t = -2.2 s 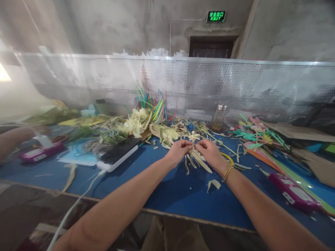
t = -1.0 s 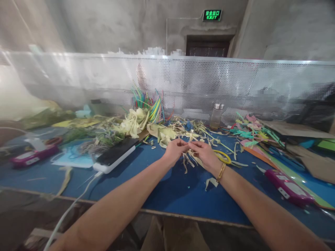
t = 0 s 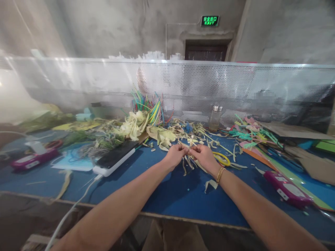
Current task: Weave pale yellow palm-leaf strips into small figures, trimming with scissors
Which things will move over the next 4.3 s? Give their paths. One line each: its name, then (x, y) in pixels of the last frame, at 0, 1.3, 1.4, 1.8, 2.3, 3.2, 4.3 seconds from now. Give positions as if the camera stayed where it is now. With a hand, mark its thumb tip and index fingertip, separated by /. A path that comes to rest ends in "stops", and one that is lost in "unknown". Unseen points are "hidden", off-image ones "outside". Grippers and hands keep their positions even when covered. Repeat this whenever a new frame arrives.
small woven palm-leaf figure: (191, 144) (193, 142) (194, 142) (214, 134) (194, 141) (190, 144) (222, 132)
left hand: (190, 149)/(188, 154) (191, 150)/(188, 154) (194, 152)/(191, 156) (200, 166)/(196, 173) (195, 149)/(191, 152) (192, 148)/(188, 151) (191, 154)/(186, 157)
right hand: (190, 151)/(190, 153) (191, 144)/(191, 150) (194, 142)/(193, 148) (213, 132)/(210, 136) (193, 143)/(196, 150) (191, 148)/(192, 150) (220, 130)/(220, 135)

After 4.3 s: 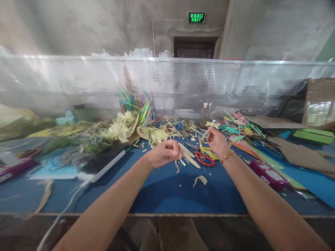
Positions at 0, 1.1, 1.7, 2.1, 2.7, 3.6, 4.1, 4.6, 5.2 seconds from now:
small woven palm-leaf figure: (211, 128) (181, 139) (174, 136) (173, 134) (180, 139) (180, 139) (180, 141) (172, 134) (179, 139)
left hand: (180, 151)/(176, 154) (184, 145)/(180, 147) (177, 141)/(174, 142) (175, 139)/(172, 140) (182, 144)/(179, 147) (183, 145)/(179, 147) (182, 144)/(178, 148) (175, 138)/(171, 142) (182, 145)/(179, 145)
right hand: (209, 126)/(209, 131) (182, 143)/(183, 141) (183, 144)/(186, 140) (188, 142)/(188, 143) (183, 146)/(183, 148) (183, 145)/(184, 147) (181, 148)/(184, 150) (181, 146)/(184, 151) (182, 144)/(182, 145)

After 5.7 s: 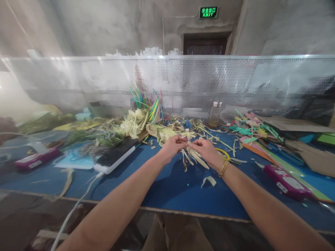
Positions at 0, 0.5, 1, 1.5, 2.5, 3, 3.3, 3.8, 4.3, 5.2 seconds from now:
small woven palm-leaf figure: (187, 137) (189, 139) (189, 139) (189, 140) (189, 140) (204, 132) (217, 129) (195, 136) (191, 137) (191, 141)
left hand: (190, 145)/(186, 142) (191, 145)/(188, 147) (190, 146)/(188, 149) (192, 145)/(187, 148) (194, 148)/(190, 151) (193, 149)/(190, 151) (178, 146)/(173, 153) (192, 143)/(191, 143) (190, 144)/(188, 145) (189, 147)/(189, 148)
right hand: (189, 144)/(192, 148) (190, 145)/(192, 148) (190, 146)/(192, 149) (191, 145)/(193, 148) (190, 143)/(191, 145) (201, 133)/(204, 138) (212, 128)/(215, 135) (195, 137)/(198, 141) (190, 141)/(192, 144) (190, 144)/(194, 149)

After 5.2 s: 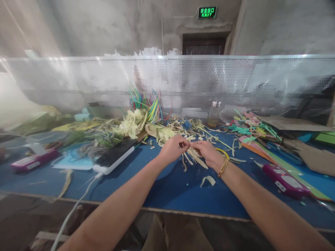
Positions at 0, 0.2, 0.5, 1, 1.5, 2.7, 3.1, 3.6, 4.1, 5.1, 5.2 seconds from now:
small woven palm-leaf figure: (190, 141) (189, 138) (188, 138) (187, 139) (188, 139) (189, 138) (191, 139) (220, 127) (193, 136) stops
left hand: (188, 147)/(188, 148) (187, 143)/(187, 145) (190, 144)/(188, 146) (189, 145)/(187, 147) (189, 145)/(187, 148) (192, 144)/(187, 147) (193, 146)/(189, 150) (187, 155)/(183, 162) (195, 148)/(192, 151) (195, 146)/(191, 148) (195, 145)/(192, 149)
right hand: (190, 144)/(193, 148) (190, 142)/(191, 144) (189, 142)/(190, 145) (189, 145)/(191, 147) (190, 147)/(192, 149) (190, 143)/(191, 145) (189, 141)/(191, 143) (216, 126)/(218, 131) (192, 137)/(196, 141) (190, 140)/(188, 143) (190, 140)/(189, 142)

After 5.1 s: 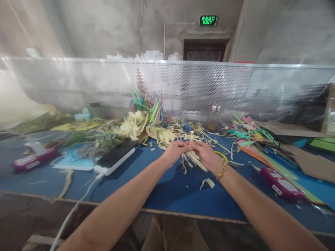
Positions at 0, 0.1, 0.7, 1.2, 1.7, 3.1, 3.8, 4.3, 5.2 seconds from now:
small woven palm-leaf figure: (191, 139) (192, 139) (187, 141) (185, 141) (199, 134) (189, 141) (201, 126) (198, 129) (198, 129)
broad pale yellow palm leaf: (162, 135) (162, 135) (162, 135) (162, 135) (162, 135) (162, 135) (162, 135) (162, 135) (175, 128)
left hand: (195, 148)/(192, 151) (195, 148)/(192, 151) (190, 144)/(185, 146) (187, 140)/(184, 141) (176, 132)/(181, 138) (174, 133)/(177, 138) (175, 135)/(178, 139) (184, 140)/(185, 146) (174, 133)/(171, 139)
right hand: (190, 143)/(189, 145) (191, 143)/(189, 145) (183, 152)/(187, 156) (184, 149)/(184, 150) (197, 140)/(197, 141) (186, 151)/(188, 155) (201, 125)/(202, 125) (170, 137)/(170, 136) (185, 133)/(186, 134)

